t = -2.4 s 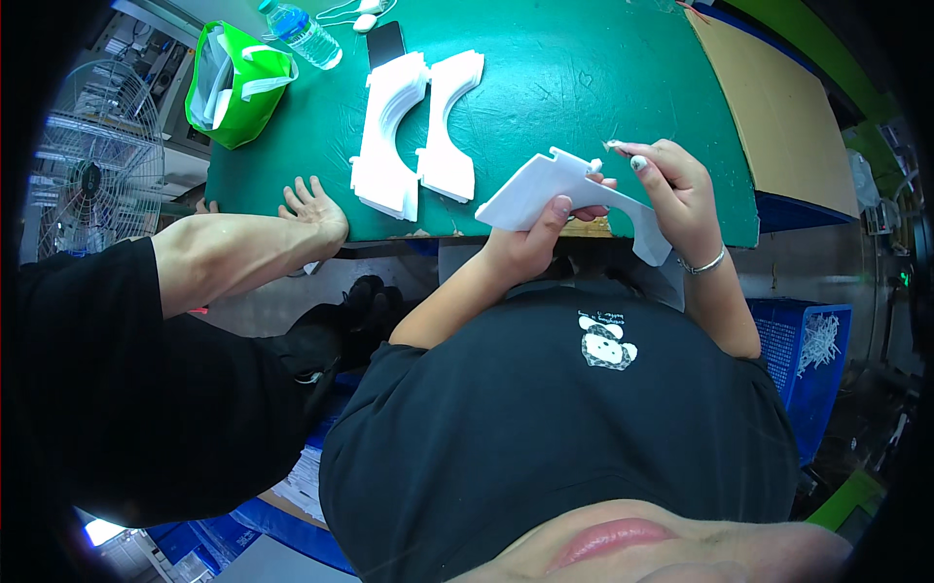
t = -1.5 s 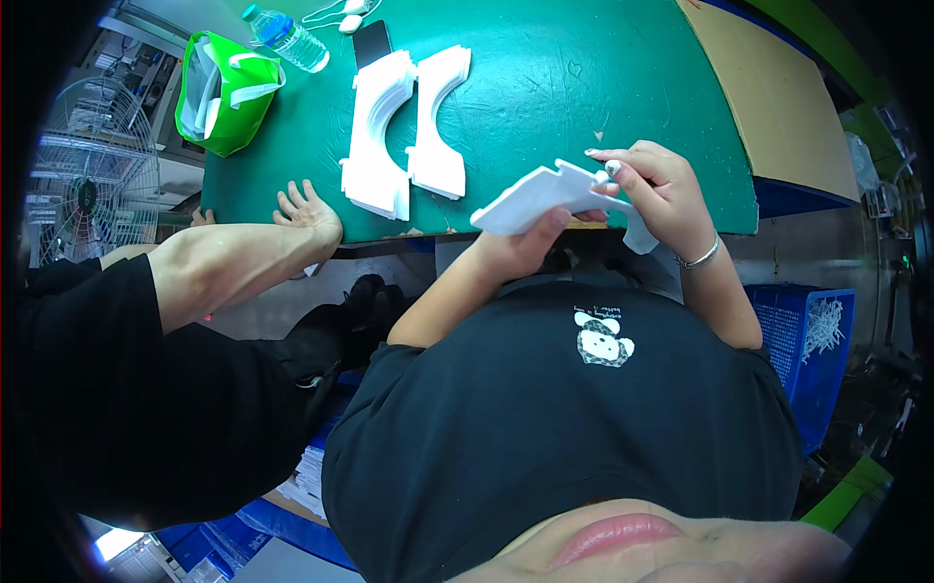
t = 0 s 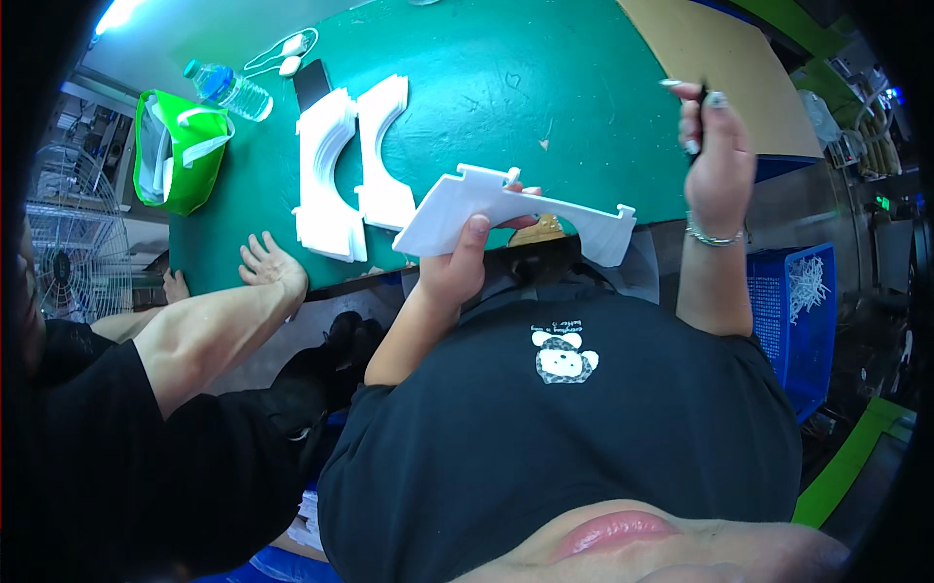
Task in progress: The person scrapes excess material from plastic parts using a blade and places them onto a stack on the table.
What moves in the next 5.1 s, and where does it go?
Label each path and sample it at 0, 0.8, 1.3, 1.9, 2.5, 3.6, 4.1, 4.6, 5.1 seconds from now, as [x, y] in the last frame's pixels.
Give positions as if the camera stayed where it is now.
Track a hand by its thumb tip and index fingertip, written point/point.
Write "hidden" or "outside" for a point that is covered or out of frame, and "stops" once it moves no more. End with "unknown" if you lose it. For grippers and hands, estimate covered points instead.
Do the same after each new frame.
white arched plastic part: [518, 204] [518, 197] [526, 221] [504, 181] [538, 163] [566, 142] [482, 198] [489, 212] [496, 220]
small black scraping blade: [700, 114] [538, 178] [547, 150] [607, 157] [653, 145] [690, 171] [669, 127] [612, 138] [613, 139]
left hand: [481, 215]/[506, 179] [497, 213]/[523, 186] [514, 233]/[537, 200] [446, 193]/[481, 165] [422, 167]/[422, 148] [535, 212]/[519, 156] [486, 185]/[514, 155] [481, 203]/[520, 165] [484, 219]/[529, 176]
right hand: [700, 107]/[666, 98] [562, 184]/[540, 167] [567, 160]/[559, 146] [599, 179]/[598, 180] [634, 170]/[636, 170] [650, 182]/[656, 171] [669, 137]/[643, 113] [601, 144]/[582, 154] [607, 148]/[578, 153]

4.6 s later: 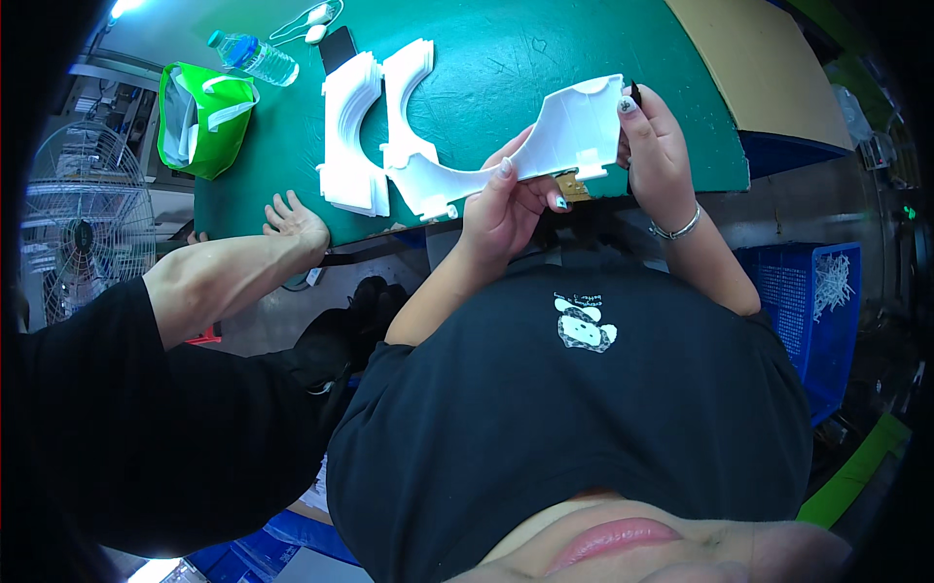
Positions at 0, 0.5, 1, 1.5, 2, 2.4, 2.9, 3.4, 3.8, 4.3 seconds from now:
white arched plastic part: [511, 168] [517, 175] [509, 180] [494, 185] [502, 220] [508, 223] [445, 168] [520, 130] [523, 130] [575, 117]
small black scraping blade: [635, 96] [636, 97] [631, 105] [635, 112] [590, 127] [592, 127] [596, 126] [589, 101] [582, 108] [670, 90]
left hand: [502, 157]/[542, 124] [504, 172]/[552, 134] [502, 177]/[546, 140] [504, 172]/[537, 132] [548, 185]/[559, 144] [547, 190]/[562, 150] [503, 152]/[511, 140] [505, 144]/[538, 159] [506, 146]/[540, 163] [523, 151]/[538, 128]
right hand: [623, 101]/[605, 112] [629, 106]/[601, 111] [626, 112]/[606, 129] [615, 118]/[618, 134] [579, 137]/[595, 152] [581, 136]/[589, 155] [579, 135]/[600, 153] [565, 111]/[587, 122] [565, 117]/[580, 129] [653, 95]/[667, 120]

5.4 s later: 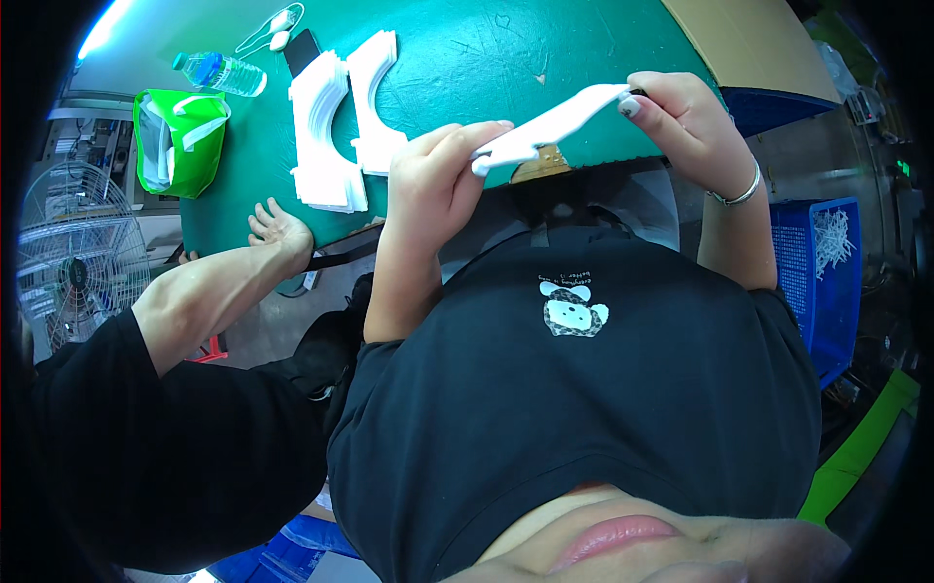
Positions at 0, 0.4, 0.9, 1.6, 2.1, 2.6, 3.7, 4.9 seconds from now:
white arched plastic part: [547, 128] [520, 125] [489, 130] [508, 128] [498, 141] [502, 158] [814, 207] hidden
small black scraping blade: [636, 93] [641, 62] [661, 75] [694, 91] [688, 102] [706, 112] [781, 268] [662, 38]
left hand: [488, 150]/[507, 122] [507, 150]/[506, 126] [398, 200]/[431, 104] [384, 196]/[424, 104] [286, 185]/[407, 111] [276, 228]/[385, 114] [461, 136]/[473, 129] [501, 144]/[494, 148]
right hand: [617, 106]/[637, 118] [590, 89]/[596, 46] [628, 79]/[631, 91] [671, 97]/[659, 102] [660, 107]/[649, 114] [669, 126]/[662, 128] [806, 245]/[804, 251] [658, 39]/[658, 37]

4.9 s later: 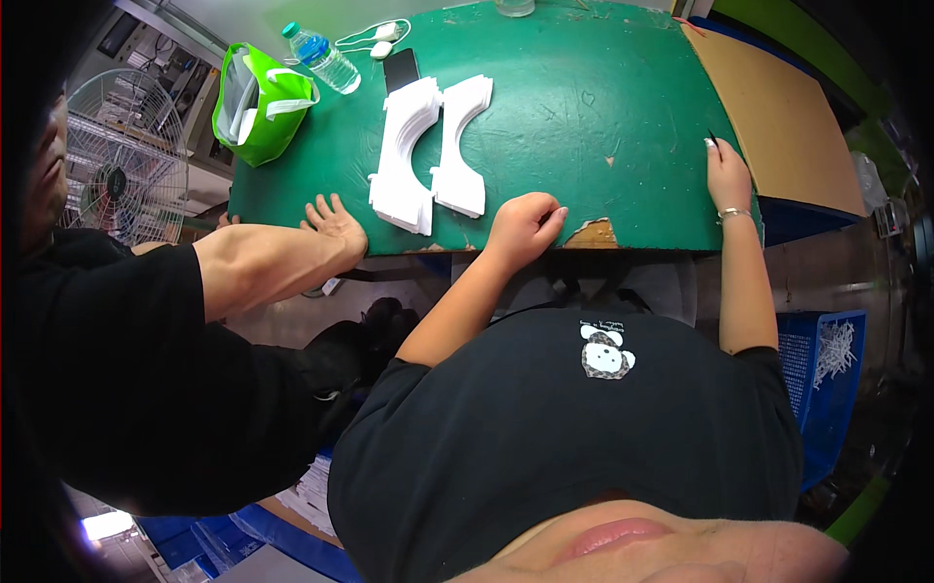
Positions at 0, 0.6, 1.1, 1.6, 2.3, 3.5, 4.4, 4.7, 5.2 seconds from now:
small black scraping blade: [715, 143] [701, 147] stops
left hand: [562, 212]/[554, 214] [539, 211]/[545, 190] [520, 199]/[523, 176] [524, 206]/[529, 184] [527, 204]/[531, 187] [525, 201]/[530, 188] [527, 206]/[532, 196] stops

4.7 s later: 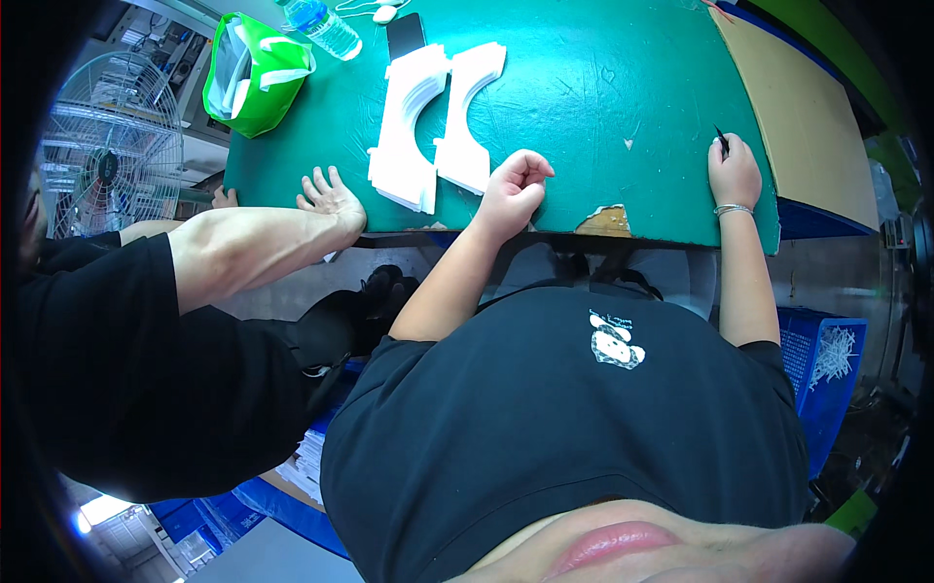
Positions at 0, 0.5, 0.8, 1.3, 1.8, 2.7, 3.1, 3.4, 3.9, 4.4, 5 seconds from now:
small black scraping blade: [722, 141] [722, 141] [720, 140] [720, 141] [720, 141] [720, 140] [723, 142] [733, 147] [816, 161] [819, 145] [731, 119]
white arched plastic part: hidden hidden hidden hidden hidden hidden hidden hidden [850, 163] [842, 149] [707, 106]

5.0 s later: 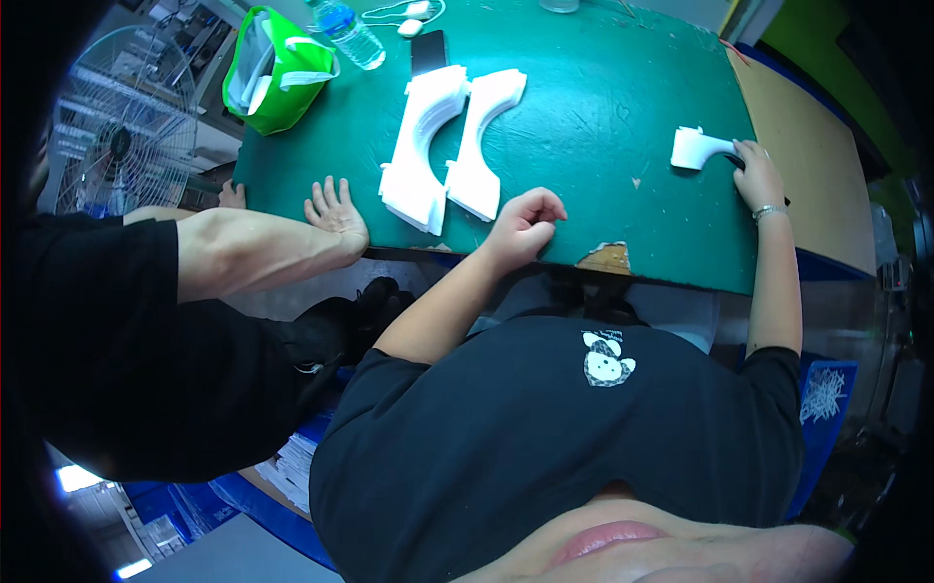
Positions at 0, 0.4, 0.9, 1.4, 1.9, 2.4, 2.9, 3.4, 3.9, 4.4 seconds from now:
small black scraping blade: [737, 160] [744, 170] [681, 214] [688, 200] [628, 221] [640, 197] [641, 231] [644, 220] [648, 248] [653, 235]
white arched plastic part: [715, 147] [719, 165] [624, 197] [616, 228] [606, 236] [614, 247] [610, 244] [611, 255] stops
left hand: [549, 228]/[558, 220] [559, 229]/[570, 224] [605, 204]/[610, 190] [587, 216]/[599, 209] [590, 234]/[606, 223] [597, 249]/[609, 237] [598, 252]/[614, 236] [605, 268]/[620, 255] stops
right hand: [745, 162]/[740, 141] [746, 184]/[749, 171] [668, 229]/[667, 218] [679, 209]/[664, 195] [643, 234]/[631, 207] [653, 217]/[648, 197] [649, 246]/[637, 228] [658, 230]/[646, 219] [662, 256]/[639, 246] [668, 240]/[646, 234]

